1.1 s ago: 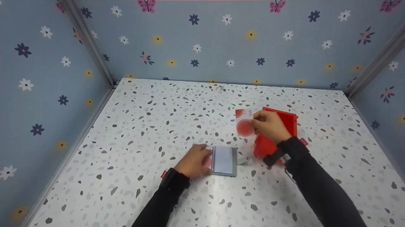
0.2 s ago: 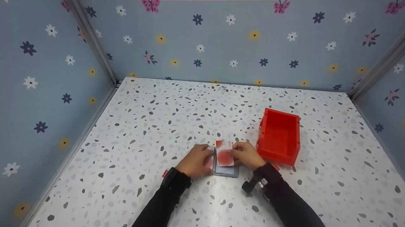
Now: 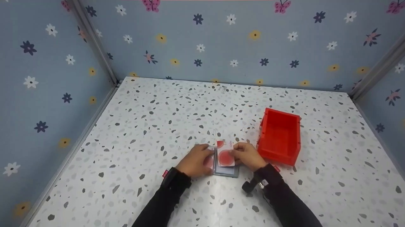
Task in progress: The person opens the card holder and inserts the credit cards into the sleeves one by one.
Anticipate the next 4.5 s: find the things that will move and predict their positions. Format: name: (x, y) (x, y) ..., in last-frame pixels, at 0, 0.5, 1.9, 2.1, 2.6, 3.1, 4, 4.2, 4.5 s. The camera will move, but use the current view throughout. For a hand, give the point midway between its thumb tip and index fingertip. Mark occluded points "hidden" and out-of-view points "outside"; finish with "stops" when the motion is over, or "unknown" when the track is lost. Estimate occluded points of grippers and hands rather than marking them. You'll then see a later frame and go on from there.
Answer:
red and white card: (226, 153) (227, 154) (216, 150) (210, 150) (207, 153) (210, 155) (215, 159) (217, 159) (221, 159)
left hand: (209, 159) (213, 155) (207, 140) (202, 140) (199, 142) (201, 145) (207, 148) (208, 148) (211, 155)
right hand: (225, 150) (226, 151) (227, 148) (227, 146) (223, 152) (224, 159) stops

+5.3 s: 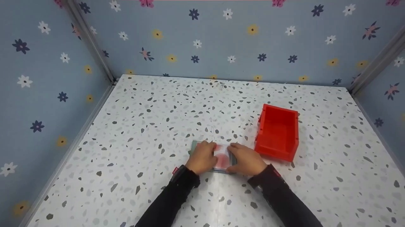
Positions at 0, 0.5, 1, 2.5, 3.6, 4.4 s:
gray-green card holder: (215, 158) (213, 157) (213, 157) (224, 155) stops
left hand: (212, 150) (198, 148) (198, 150) (226, 156) (218, 157) (217, 159)
right hand: (222, 155) (220, 157) (222, 158) (237, 154) (222, 153) (223, 151)

